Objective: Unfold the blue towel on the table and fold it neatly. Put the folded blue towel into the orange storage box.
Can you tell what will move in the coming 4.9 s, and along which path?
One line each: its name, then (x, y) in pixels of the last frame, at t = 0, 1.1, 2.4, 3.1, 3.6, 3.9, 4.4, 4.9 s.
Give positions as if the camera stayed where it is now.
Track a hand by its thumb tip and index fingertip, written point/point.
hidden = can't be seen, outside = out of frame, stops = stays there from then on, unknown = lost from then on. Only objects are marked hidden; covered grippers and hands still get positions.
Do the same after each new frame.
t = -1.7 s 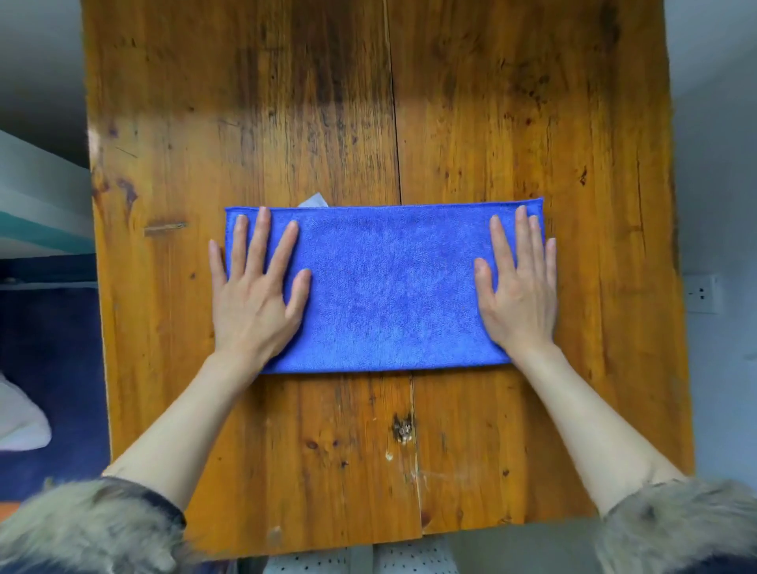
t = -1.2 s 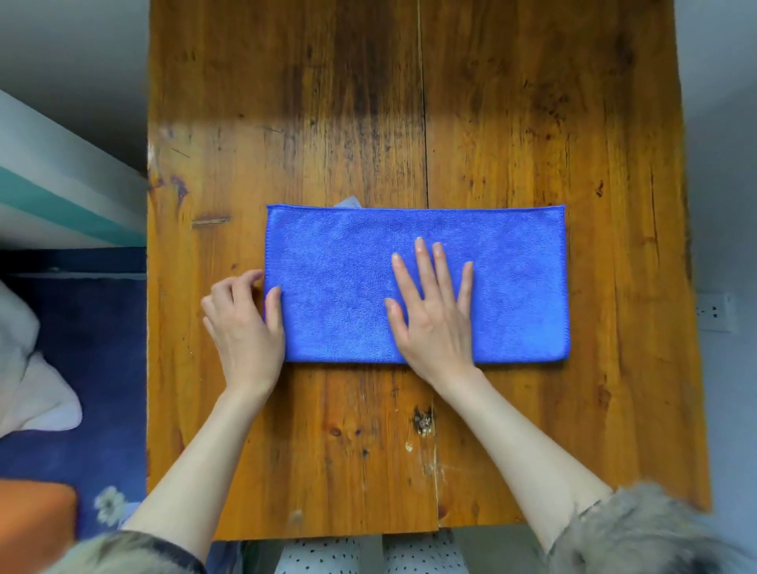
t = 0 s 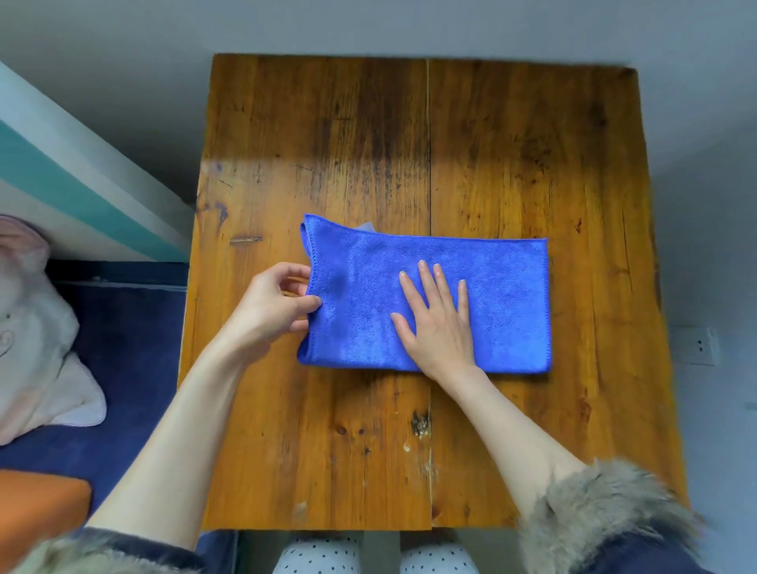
blue microfiber towel: (426, 301) (481, 305) (484, 304) (484, 303) (482, 303) (482, 306) (462, 344) (209, 544)
left hand: (319, 298)/(320, 276) (537, 308)/(547, 300) (521, 337)/(507, 275) (485, 284)/(479, 247) (426, 287)/(411, 274) (443, 297)/(429, 284) (415, 352)/(404, 332) outside
right hand: (396, 311)/(407, 278) (551, 317)/(539, 321) (546, 255)/(543, 264) (502, 303)/(511, 265) (552, 284)/(558, 284) (531, 294)/(529, 304) (512, 318)/(507, 307) (267, 481)/(249, 465)

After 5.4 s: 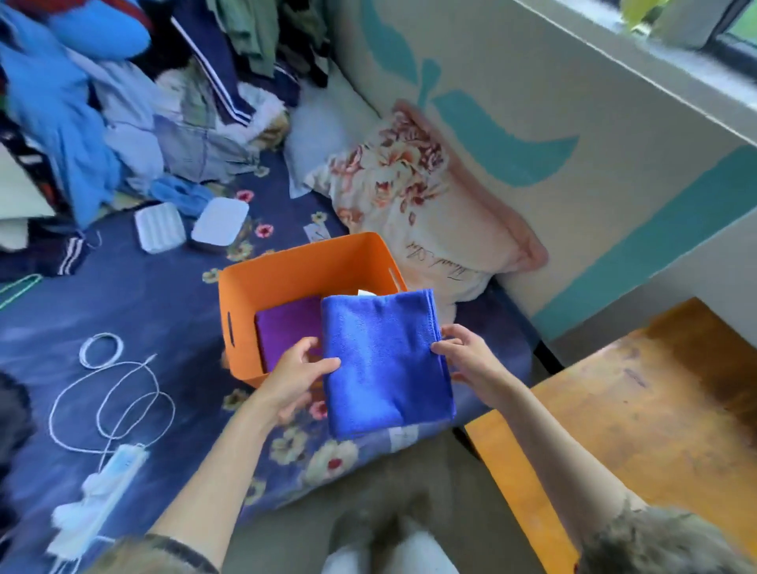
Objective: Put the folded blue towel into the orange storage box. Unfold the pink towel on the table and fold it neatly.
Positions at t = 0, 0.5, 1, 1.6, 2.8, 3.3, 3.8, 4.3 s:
blue microfiber towel: (386, 362) (342, 292) (351, 308) (351, 311) (350, 298) (350, 298) hidden hidden
left hand: (339, 363)/(332, 344) (313, 297)/(301, 292) (332, 317)/(328, 312) (330, 317)/(320, 310) (337, 311)/(324, 288) (389, 296)/(396, 278) outside/(609, 568) unknown
right hand: (431, 349)/(426, 338) (369, 273)/(368, 266) (370, 291)/(373, 285) (368, 304)/(370, 293) (354, 316)/(355, 283) (442, 328)/(479, 304) outside unknown

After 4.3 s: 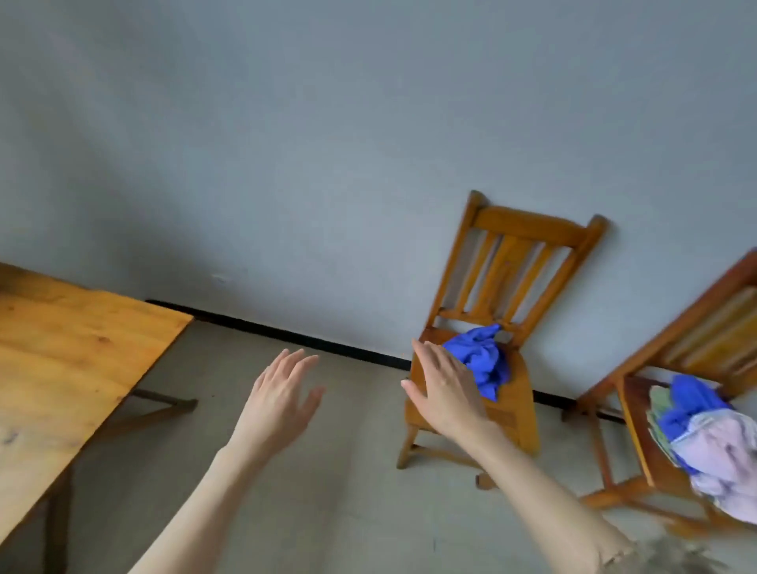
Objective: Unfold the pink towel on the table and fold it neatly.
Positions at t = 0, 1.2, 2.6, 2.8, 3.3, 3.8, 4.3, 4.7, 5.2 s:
blue microfiber towel: (479, 357) (479, 357) (476, 339) (473, 334) (487, 274) (440, 238) (258, 371) (48, 482) outside
left hand: (322, 386)/(315, 360) (465, 346)/(465, 337) (481, 310)/(481, 313) (481, 293)/(483, 297) (465, 222)/(469, 221) (419, 179)/(421, 183) (126, 338)/(135, 344) outside outside
right hand: (402, 377)/(417, 339) (511, 343)/(512, 332) (482, 317)/(482, 322) (498, 307)/(494, 306) (543, 207)/(536, 207) (509, 160)/(497, 158) (329, 206)/(311, 206) (134, 250)/(113, 256) (13, 280)/(14, 292)

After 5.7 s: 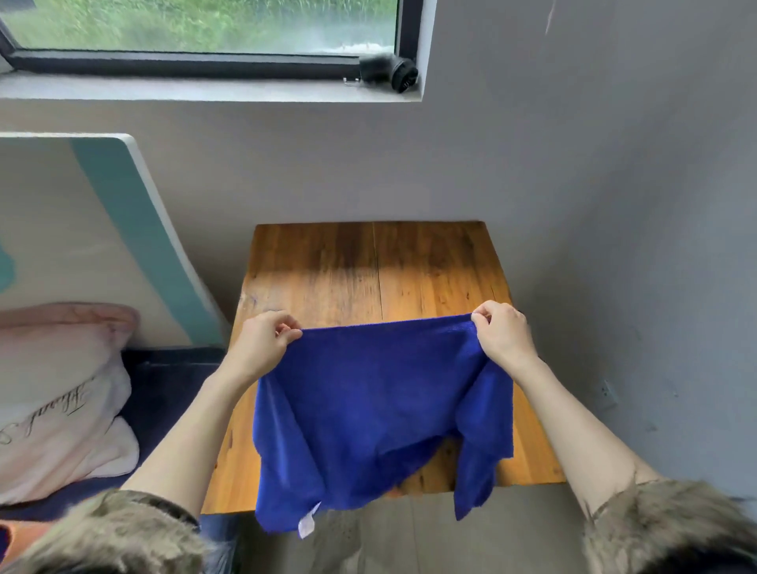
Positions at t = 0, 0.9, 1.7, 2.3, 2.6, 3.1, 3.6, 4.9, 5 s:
blue microfiber towel: (381, 408) (380, 365) (370, 352) (379, 364) (379, 364) (352, 365) (375, 360) (386, 350) (386, 350)
left hand: (296, 328)/(298, 332) (285, 329)/(283, 315) (258, 293)/(257, 284) (292, 303)/(284, 288) (333, 316)/(332, 299) (430, 343)/(428, 328) (453, 336)/(445, 317) (482, 348)/(469, 318) (475, 350)/(468, 328)
right hand: (480, 310)/(474, 317) (354, 319)/(358, 313) (342, 319)/(348, 301) (342, 320)/(348, 303) (367, 321)/(371, 305) (484, 334)/(472, 326) (517, 298)/(518, 303) (556, 355)/(560, 359) (552, 354)/(555, 359)

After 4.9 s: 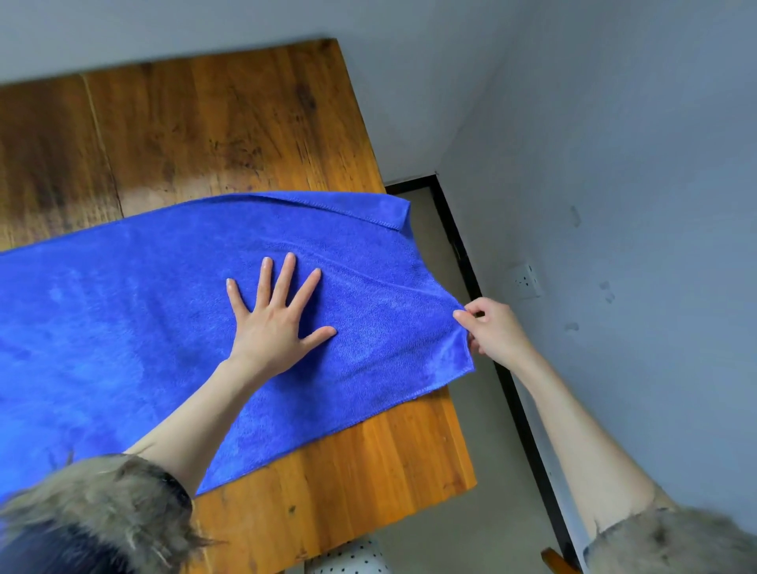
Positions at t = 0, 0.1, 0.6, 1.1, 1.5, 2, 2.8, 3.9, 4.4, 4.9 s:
blue microfiber towel: (189, 343) (189, 345) (183, 356) (181, 356) (144, 365) outside (42, 399) (187, 390) (209, 411) (182, 419)
left hand: (337, 326)/(315, 267) (328, 325)/(316, 285) (382, 343)/(375, 348) (353, 345)/(338, 361) (300, 339)/(302, 361) outside outside (54, 366)/(80, 336) outside/(12, 348) outside
right hand: (455, 311)/(460, 321) (449, 314)/(452, 323) (411, 285)/(417, 316) (425, 220)/(405, 201) (351, 187)/(357, 194) outside outside (235, 369)/(262, 355) (229, 281)/(220, 258) (222, 269)/(230, 272)

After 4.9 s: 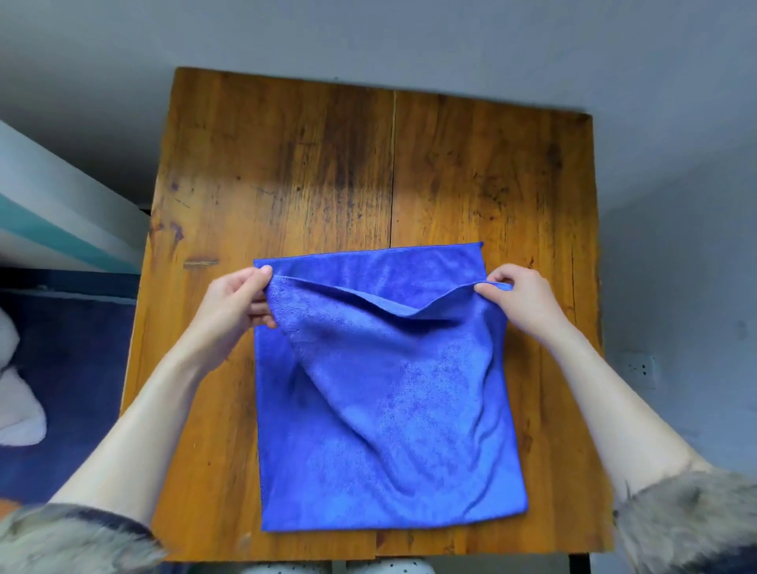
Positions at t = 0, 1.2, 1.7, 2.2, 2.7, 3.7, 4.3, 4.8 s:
blue microfiber towel: (384, 391) (381, 385) (382, 392) (354, 337) hidden (322, 84) (346, 379) (355, 273)
left hand: (273, 267)/(279, 290) (270, 278)/(273, 272) (256, 268)/(251, 275) (85, 154)/(92, 157) unknown
right hand: (477, 283)/(484, 288) (461, 262)/(462, 262) (498, 249)/(496, 250) (668, 218)/(658, 210) unknown

